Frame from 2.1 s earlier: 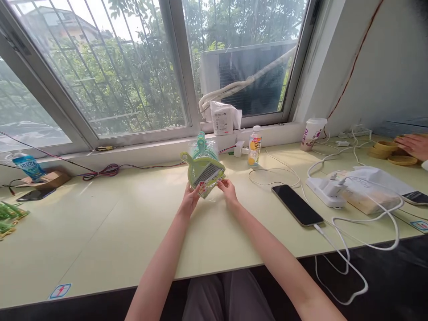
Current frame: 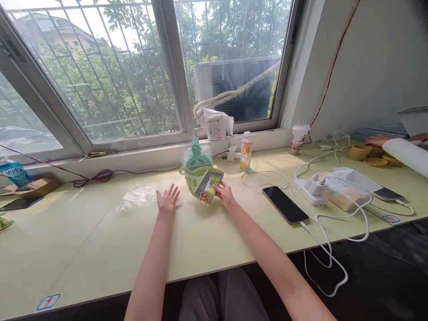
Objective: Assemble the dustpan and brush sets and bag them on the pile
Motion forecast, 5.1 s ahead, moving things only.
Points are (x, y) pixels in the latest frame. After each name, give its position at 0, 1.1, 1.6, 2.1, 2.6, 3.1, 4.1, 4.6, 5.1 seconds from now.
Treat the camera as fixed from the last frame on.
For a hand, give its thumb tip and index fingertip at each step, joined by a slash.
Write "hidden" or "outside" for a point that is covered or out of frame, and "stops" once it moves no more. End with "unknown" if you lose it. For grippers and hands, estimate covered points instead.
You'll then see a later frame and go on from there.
left hand: (157, 190)/(164, 188) (194, 195)/(192, 193) (194, 194)/(194, 193) (193, 192)/(193, 192) (193, 193)/(192, 192) (189, 194)/(190, 189) (185, 187)/(185, 191) stops

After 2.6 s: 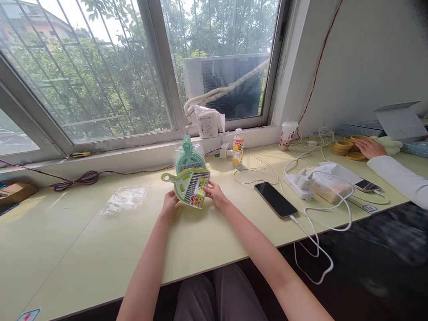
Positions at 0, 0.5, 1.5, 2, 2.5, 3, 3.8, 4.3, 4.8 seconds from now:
light green dustpan: (186, 185) (186, 186) (186, 186) (186, 185) (187, 184) (190, 181) stops
small green brush with grey bristles: (189, 185) (189, 185) (190, 185) (190, 184) (190, 183) (194, 180) stops
left hand: (185, 193)/(184, 191) (181, 194)/(183, 189) (177, 187)/(177, 191) (179, 190)/(178, 190) (177, 188)/(177, 188) (181, 188)/(181, 188) (183, 189)/(184, 187) stops

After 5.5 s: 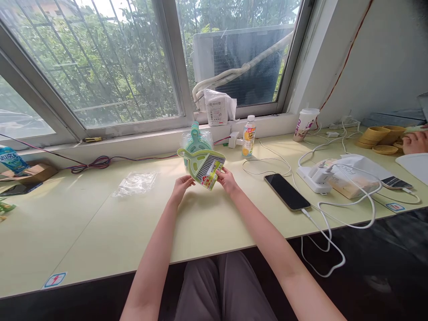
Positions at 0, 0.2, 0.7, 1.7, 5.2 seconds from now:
light green dustpan: (199, 167) (197, 168) (196, 168) (196, 169) (209, 186)
small green brush with grey bristles: (203, 166) (201, 167) (200, 168) (200, 168) (209, 186)
colorful label card: (212, 174) (210, 176) (209, 177) (210, 176) (234, 166)
left hand: (195, 178)/(196, 179) (194, 178)/(196, 179) (192, 177)/(192, 178) (182, 171)/(196, 173) (198, 177)/(206, 178)

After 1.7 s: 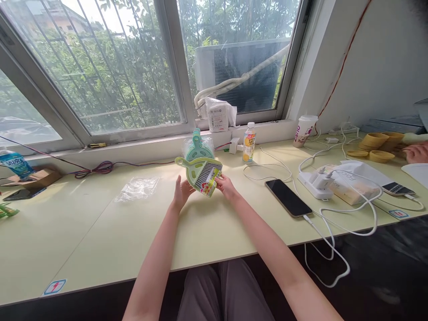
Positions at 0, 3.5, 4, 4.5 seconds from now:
light green dustpan: (198, 174) (210, 191) (209, 190) (203, 184)
small green brush with grey bristles: (201, 173) (211, 191) (209, 189) (203, 183)
colorful label card: (211, 182) (236, 171) stops
left hand: (185, 176)/(198, 179) (200, 183)/(208, 184) (198, 182)/(206, 183) (191, 180)/(198, 179)

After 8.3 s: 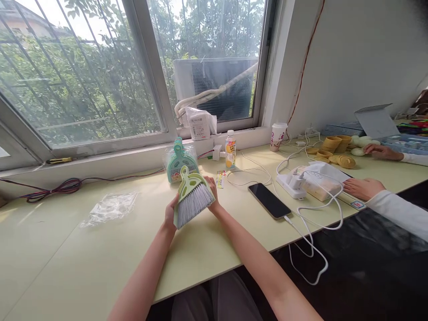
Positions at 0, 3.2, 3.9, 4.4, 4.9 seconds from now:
light green dustpan: (193, 198) (183, 195) (182, 195) (182, 194) (187, 193)
small green brush with grey bristles: (193, 196) (181, 197) (181, 196) (181, 196) (188, 193)
right hand: (200, 186)/(195, 187) (191, 190)/(191, 190) (192, 189)/(192, 191) (191, 190)/(192, 191) (200, 186)/(198, 188)

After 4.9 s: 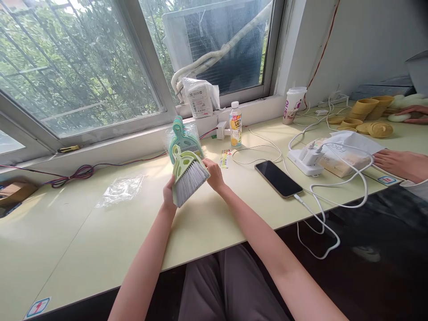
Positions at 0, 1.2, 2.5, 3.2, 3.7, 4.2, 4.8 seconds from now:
light green dustpan: (188, 174) (191, 176) (191, 190) stops
small green brush with grey bristles: (187, 174) (198, 177) (229, 173) stops
right hand: (201, 166)/(198, 169) (195, 170)/(200, 170) (215, 167)/(213, 168) (213, 170)/(211, 172) (195, 172)/(190, 169) (193, 172)/(193, 167) (197, 170)/(196, 175)

